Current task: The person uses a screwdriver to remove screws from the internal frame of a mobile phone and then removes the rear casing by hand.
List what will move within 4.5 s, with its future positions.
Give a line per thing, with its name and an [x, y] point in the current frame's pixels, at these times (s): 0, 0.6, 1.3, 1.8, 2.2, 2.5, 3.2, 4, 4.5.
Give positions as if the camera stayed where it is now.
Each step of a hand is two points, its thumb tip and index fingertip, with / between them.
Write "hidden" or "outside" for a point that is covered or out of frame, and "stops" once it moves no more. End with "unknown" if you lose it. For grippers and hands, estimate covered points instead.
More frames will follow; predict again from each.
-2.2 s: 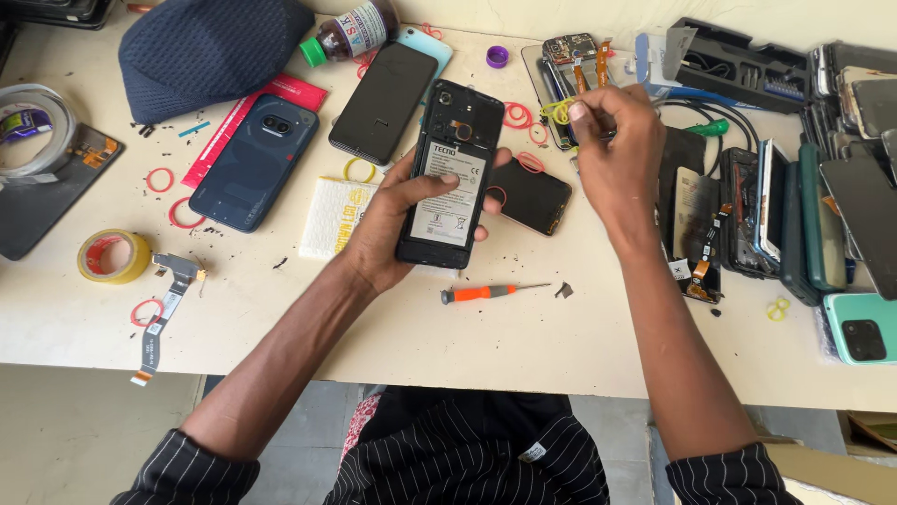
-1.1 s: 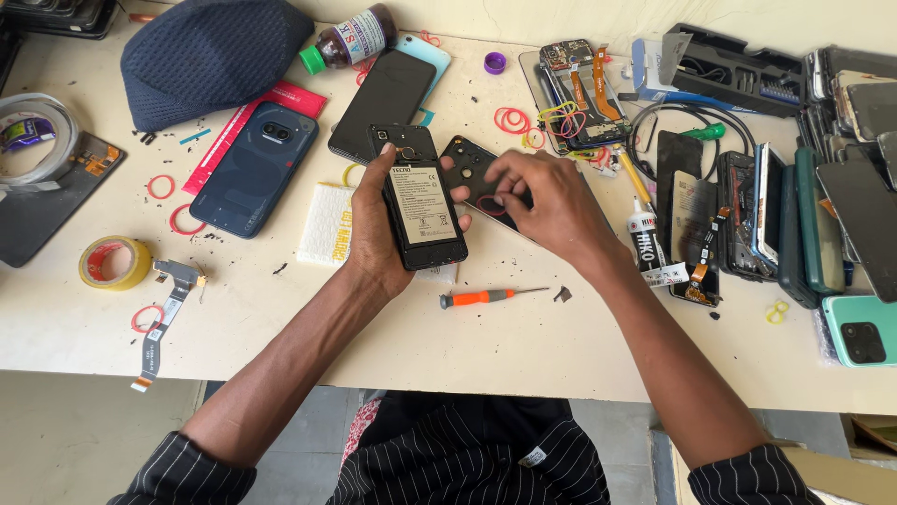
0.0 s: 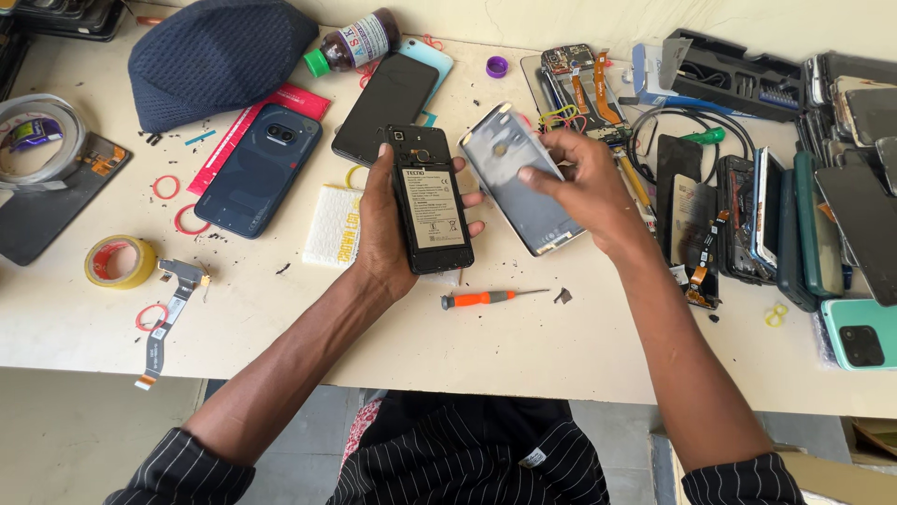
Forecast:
black Tecno smartphone: [430, 199] [458, 208] [477, 208] [464, 189] [464, 191] [450, 187] [457, 180] [502, 208] [495, 218]
orange phone back cover with grey inside: [523, 180] [541, 177] [502, 164] [478, 180] [476, 182] [458, 178] [462, 175] [508, 197] [500, 211]
left hand: [383, 150]/[447, 153] [407, 157]/[481, 157] [453, 177]/[443, 128] [457, 183]/[439, 137] [456, 184]/[438, 136] [431, 159]/[403, 127] [436, 160]/[404, 144] [478, 208]/[481, 189] [481, 219]/[487, 207]
right hand: [521, 177]/[526, 149] [550, 174]/[513, 167] [516, 205]/[505, 155] [481, 225]/[481, 164] [474, 235]/[476, 170] [465, 249]/[476, 181] [505, 210]/[514, 188] [513, 222]/[522, 189] [527, 221]/[521, 209]

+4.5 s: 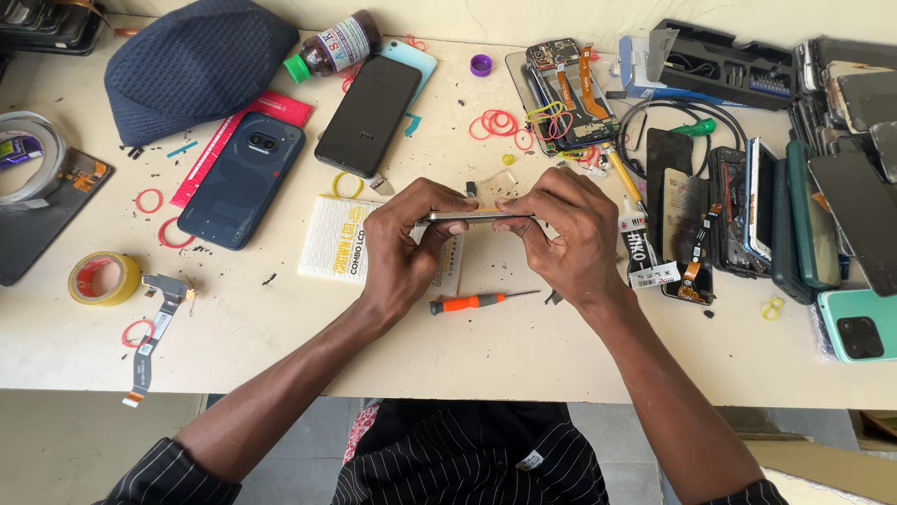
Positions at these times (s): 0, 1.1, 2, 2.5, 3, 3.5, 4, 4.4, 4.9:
black Tecno smartphone: [476, 217] [494, 208] [440, 189] [443, 194] [445, 194] [444, 190] [417, 184] [422, 178] [413, 188]
orange phone back cover with grey inside: [476, 212] [494, 202] [440, 176] [446, 173] [448, 178] [447, 176] [421, 177] hidden hidden
clear printed screen film: hidden hidden hidden [440, 197] [442, 196] [441, 195] [414, 187] [420, 179] [411, 189]
left hand: [463, 219]/[467, 207] [479, 226]/[469, 202] [459, 206]/[429, 198] [451, 203]/[437, 183] [441, 200]/[427, 176] [434, 194]/[425, 168] [419, 172]/[385, 142] [444, 189]/[387, 135] [445, 203]/[379, 142]
right hand: [509, 220]/[502, 208] [525, 199]/[535, 182] [469, 204]/[485, 161] [479, 197]/[481, 174] [491, 202]/[494, 176] [507, 211]/[518, 173] [492, 231]/[481, 208] [491, 231]/[473, 186] [486, 237]/[477, 221]

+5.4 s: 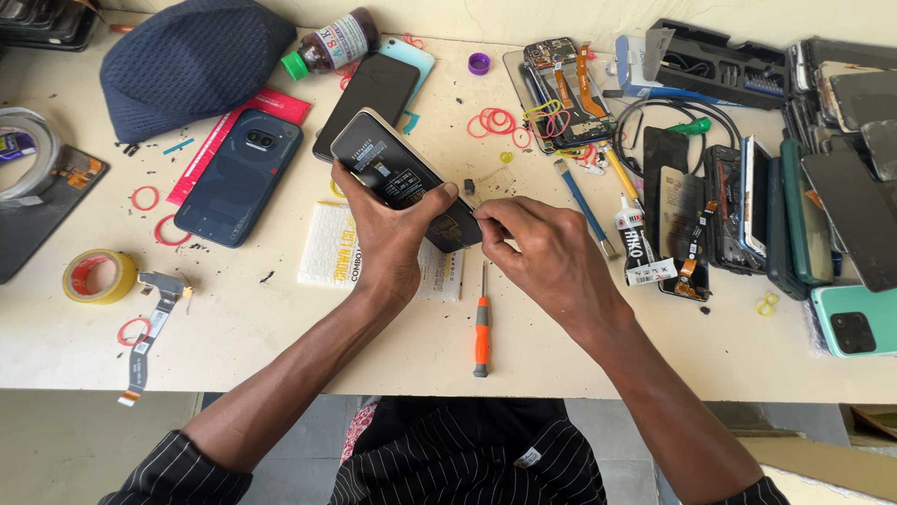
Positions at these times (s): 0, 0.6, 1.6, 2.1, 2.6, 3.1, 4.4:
black Tecno smartphone: [408, 180] [404, 175] [443, 172] [432, 176] [413, 173] [418, 168] [457, 214]
SIM card tray: hidden hidden [486, 231] [510, 232] stops
clear printed screen film: [408, 180] [404, 175] [443, 172] [432, 176] [413, 173] [418, 168] [454, 216]
left hand: [450, 192]/[360, 146] [445, 181]/[348, 147] [465, 187]/[418, 127] [457, 187]/[423, 153] [449, 188]/[433, 173] [444, 179]/[434, 152] [458, 215]/[438, 197]
right hand: [491, 226]/[490, 215] [484, 213]/[483, 198] [483, 228]/[485, 219] [502, 210]/[495, 195] [488, 219]/[497, 209] [487, 205]/[498, 187] [469, 221]/[492, 210]

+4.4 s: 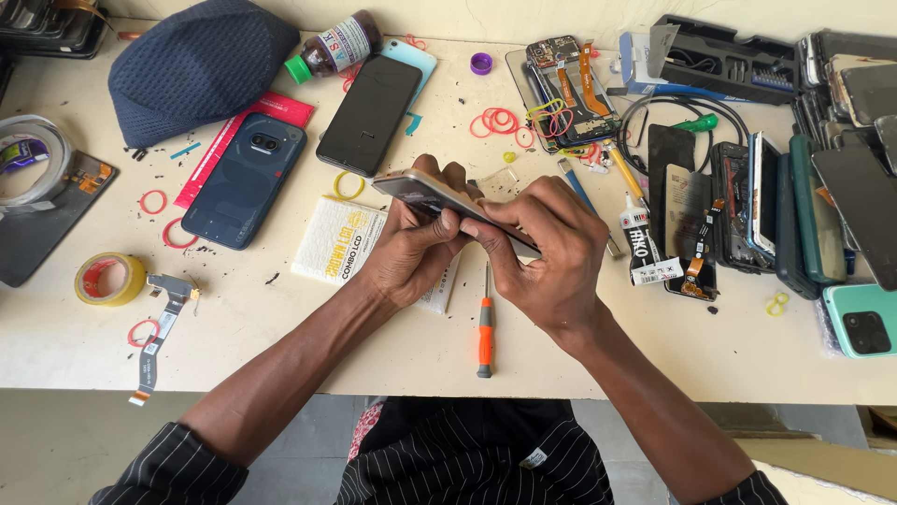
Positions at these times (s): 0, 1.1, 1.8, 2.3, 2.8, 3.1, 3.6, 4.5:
black Tecno smartphone: [455, 213] [505, 187] [454, 208] [455, 190] [469, 203] [462, 195] [448, 176] [441, 252]
orange phone back cover with grey inside: [457, 199] hidden [455, 196] [455, 177] [469, 197] [462, 186] hidden hidden
SIM card tray: [508, 232] [508, 232] [508, 232] [508, 232] [508, 232] [508, 232] [508, 232] [533, 188]
clear printed screen film: [453, 216] [504, 192] [476, 193] [455, 194] [452, 187] [451, 184] [448, 178] [441, 253]
left hand: [456, 214]/[437, 197] [481, 223]/[467, 193] [485, 237]/[487, 215] [455, 209]/[442, 184] [465, 217]/[436, 207] [459, 212]/[438, 196] [445, 189]/[438, 169] [450, 266]/[480, 214]
right hand: [467, 220]/[490, 209] [549, 180]/[560, 161] [481, 238]/[508, 197] [502, 211]/[517, 189] [516, 213]/[534, 186] [512, 210]/[531, 186] [511, 208]/[525, 195] [540, 191]/[541, 181]

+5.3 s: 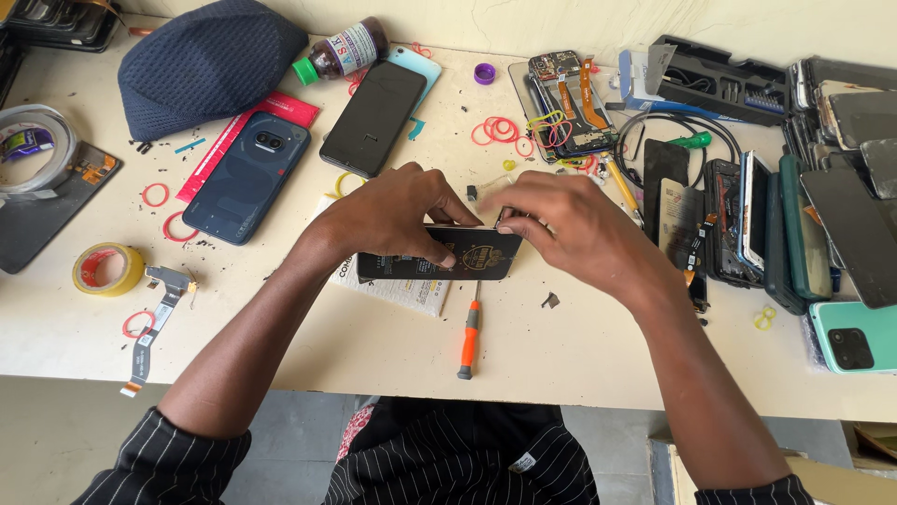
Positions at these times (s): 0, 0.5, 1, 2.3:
black Tecno smartphone: [437, 252] [442, 246] [456, 235] [407, 157]
clear printed screen film: [437, 254] [442, 246] [456, 235] [551, 301]
left hand: [442, 265]/[479, 226] [446, 259]/[480, 217] [468, 235]/[476, 197] [341, 126]/[420, 110]
right hand: [505, 231]/[488, 207] [499, 233]/[496, 201] [513, 197]/[508, 162] [587, 296]/[588, 294]

